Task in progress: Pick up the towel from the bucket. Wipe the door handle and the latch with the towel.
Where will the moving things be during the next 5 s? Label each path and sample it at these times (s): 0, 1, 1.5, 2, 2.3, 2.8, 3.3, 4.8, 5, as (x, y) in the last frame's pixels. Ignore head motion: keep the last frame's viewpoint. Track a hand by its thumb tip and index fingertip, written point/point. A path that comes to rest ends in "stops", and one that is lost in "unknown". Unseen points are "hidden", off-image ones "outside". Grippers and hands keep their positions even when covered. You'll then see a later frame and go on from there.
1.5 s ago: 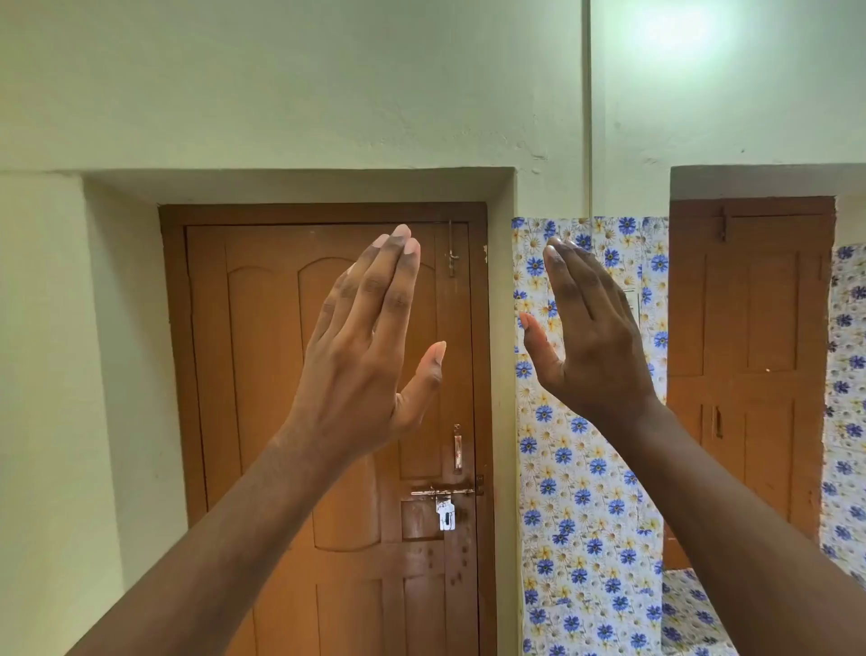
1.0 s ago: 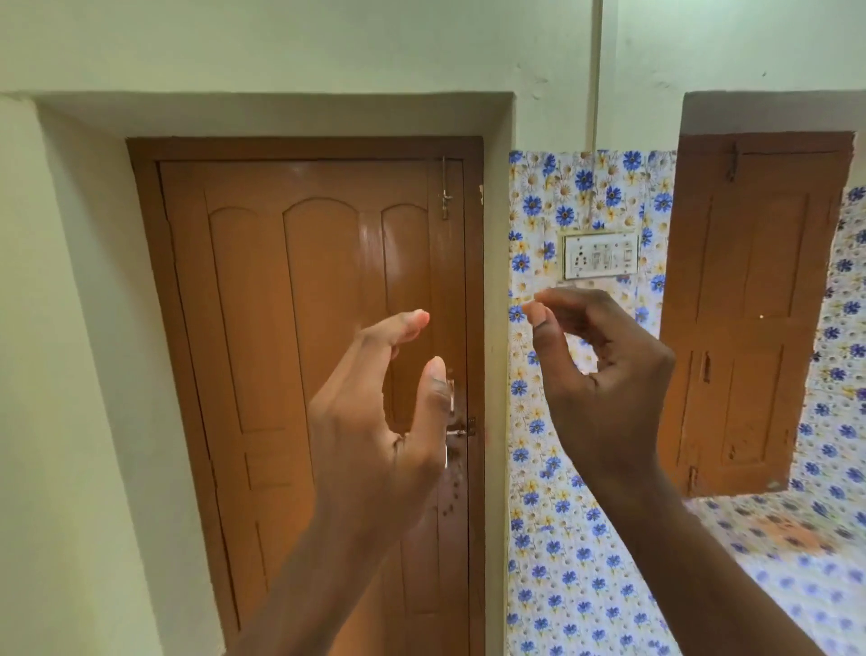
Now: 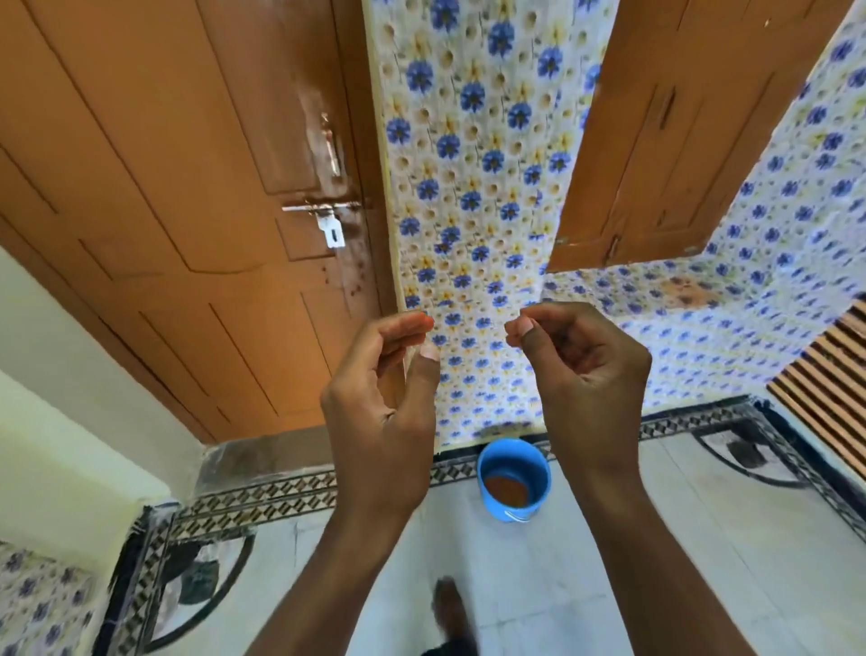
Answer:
orange patterned towel: (507, 490) (507, 490) (508, 486) (508, 489) (509, 486) (518, 436) (527, 380) (329, 157) (344, 119)
left hand: (426, 345)/(428, 315) (518, 438)/(518, 443) (501, 487)/(495, 490) (503, 481)/(502, 489) (507, 468)/(504, 476) (502, 431)/(505, 435) (509, 382)/(506, 381) (272, 148)/(268, 119) (280, 140)/(278, 101)
right hand: (528, 323)/(523, 320) (536, 441)/(535, 445) (513, 482)/(512, 486) (508, 483)/(509, 487) (508, 498)/(508, 487) (520, 441)/(520, 441) (526, 373)/(527, 368) (330, 161)/(325, 153) (336, 137)/(342, 127)

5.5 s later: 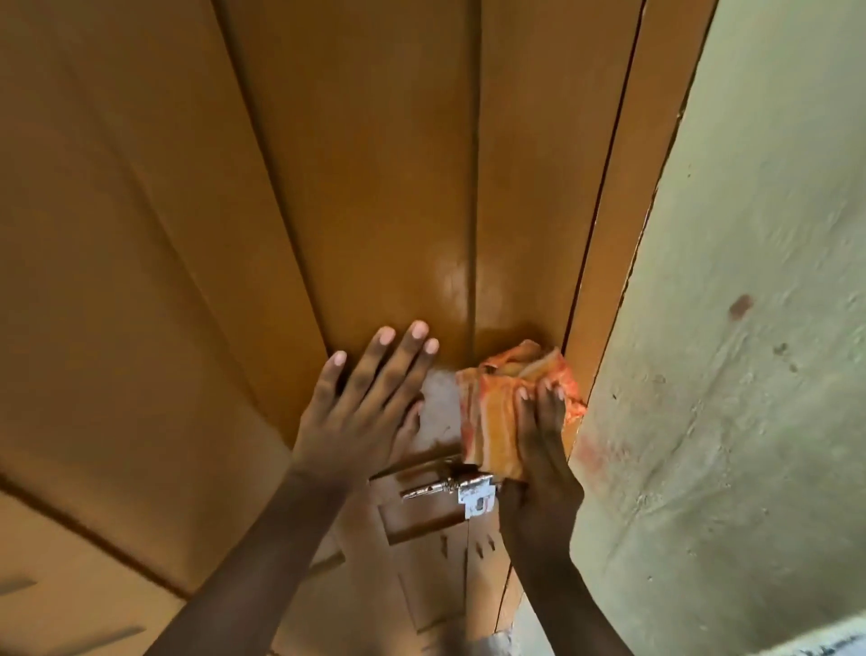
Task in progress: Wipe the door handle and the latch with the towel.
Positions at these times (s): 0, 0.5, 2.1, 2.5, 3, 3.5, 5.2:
orange patterned towel: (511, 408) (515, 399) (528, 388) (528, 385) (517, 393) (525, 411) (534, 401)
left hand: (418, 399)/(422, 342) (421, 398)/(421, 341) (415, 395)/(414, 339) (414, 393)/(414, 338) (416, 394)/(414, 336) (418, 393)/(416, 335) (420, 416)/(420, 365)
right hand: (501, 441)/(521, 396) (509, 414)/(540, 377) (514, 407)/(520, 385) (511, 407)/(520, 379) (499, 418)/(514, 388) (501, 437)/(522, 395) (519, 435)/(534, 396)

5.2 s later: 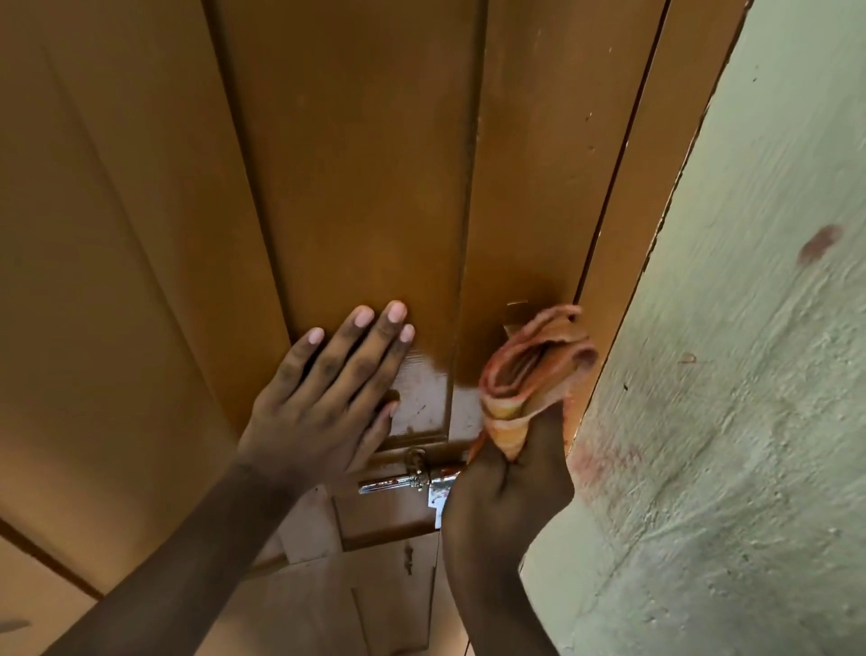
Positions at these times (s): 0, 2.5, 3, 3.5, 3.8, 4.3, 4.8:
orange patterned towel: (530, 375) (515, 443) (523, 417) (531, 392) (513, 382) (501, 408) (514, 447)
right hand: (508, 415)/(532, 370) (514, 426)/(514, 406) unknown

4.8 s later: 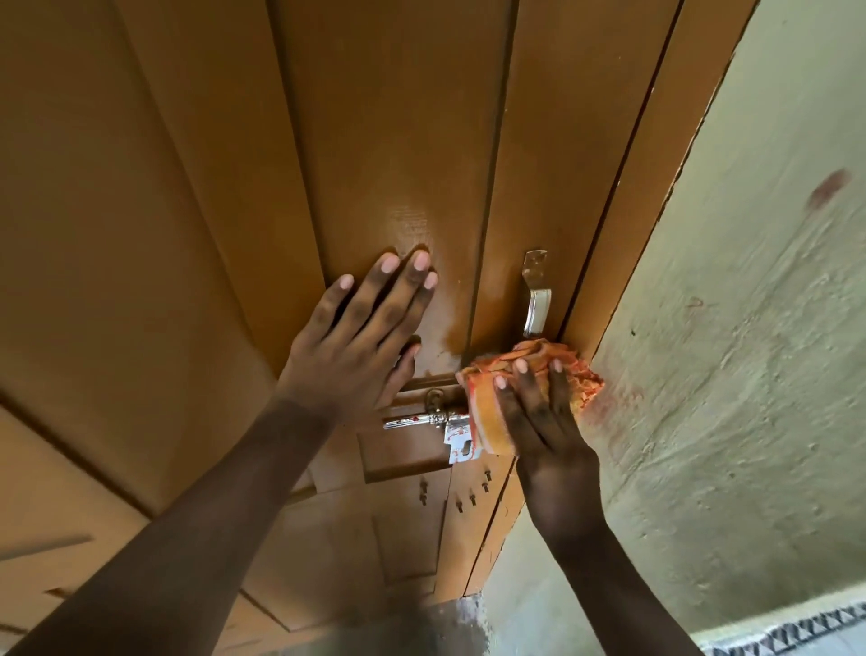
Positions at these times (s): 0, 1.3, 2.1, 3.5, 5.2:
orange patterned towel: (525, 390) (521, 385) (439, 420) (438, 414) hidden
left hand: (414, 337)/(421, 270) (382, 364)/(396, 305) (365, 411)/(363, 338) (341, 430)/(358, 338) (338, 425)/(358, 344)
right hand: (519, 440)/(506, 378) (545, 372)/(537, 351) (428, 468)/(416, 413) (415, 451)/(393, 418) unknown

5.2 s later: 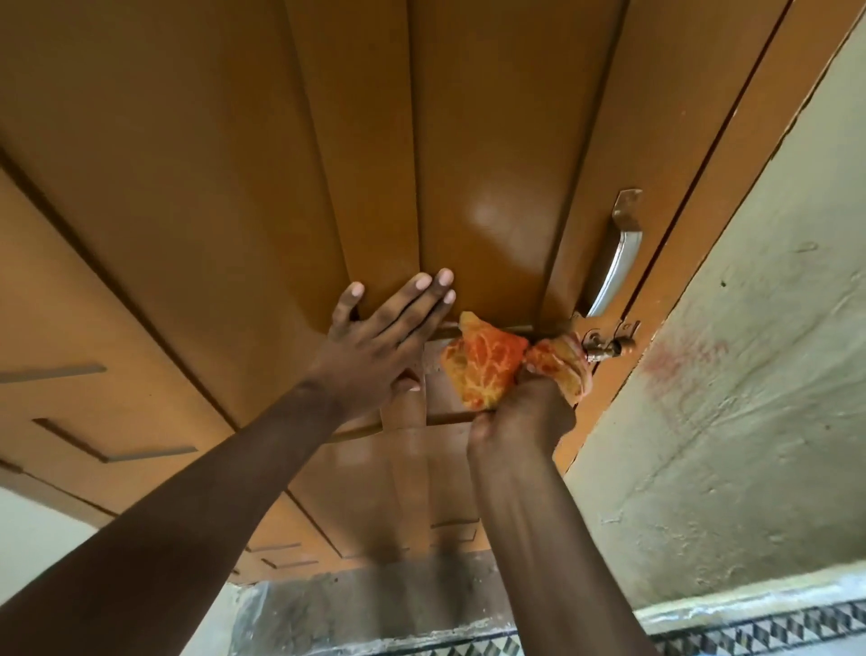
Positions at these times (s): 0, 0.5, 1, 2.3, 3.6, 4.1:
orange patterned towel: hidden hidden (493, 399) (551, 362) (535, 371) (582, 366)
left hand: (409, 365)/(436, 285) (409, 357)/(437, 288) (414, 366)/(439, 294) (467, 359)/(457, 361) (461, 368)/(474, 360) (457, 366)/(476, 350)

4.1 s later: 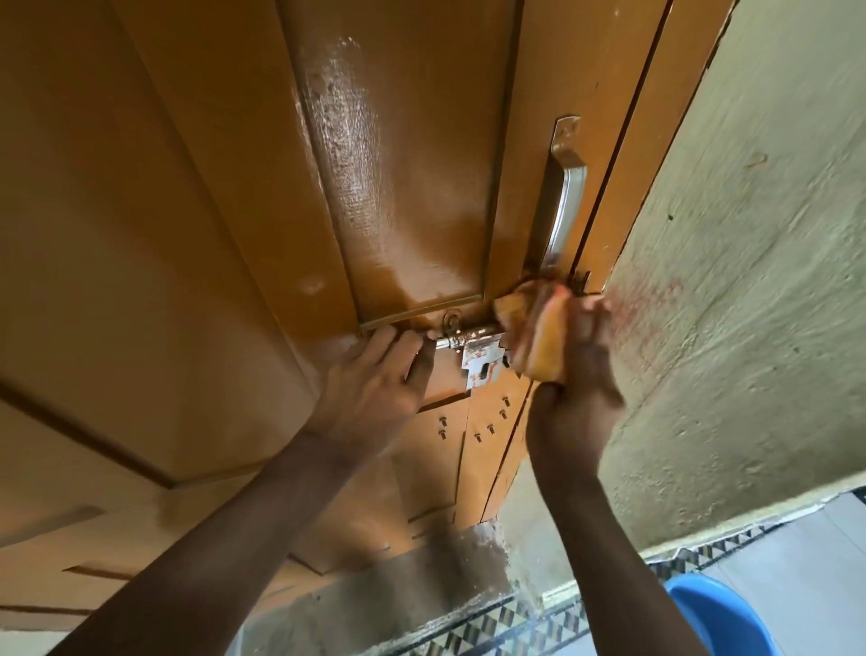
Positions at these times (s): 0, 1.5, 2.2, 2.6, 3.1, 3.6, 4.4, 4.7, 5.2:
orange patterned towel: (540, 330) (518, 367) (557, 315) (505, 334) (511, 348) (515, 335) (507, 387) (544, 414) (473, 370)
left hand: (406, 354)/(424, 332) (413, 356)/(423, 344) (404, 367)/(419, 348) (415, 360)/(419, 355) (413, 360)/(421, 353) (411, 354)/(423, 341) (411, 350)/(420, 346) (407, 364)/(425, 345) (422, 360)/(427, 348)
right hand: (565, 367)/(588, 308) (535, 378)/(541, 330) (549, 347)/(582, 300) (489, 364)/(494, 313) (509, 378)/(507, 325) (514, 350)/(527, 323) (516, 405)/(501, 395) (568, 404)/(551, 412) (502, 354)/(489, 360)

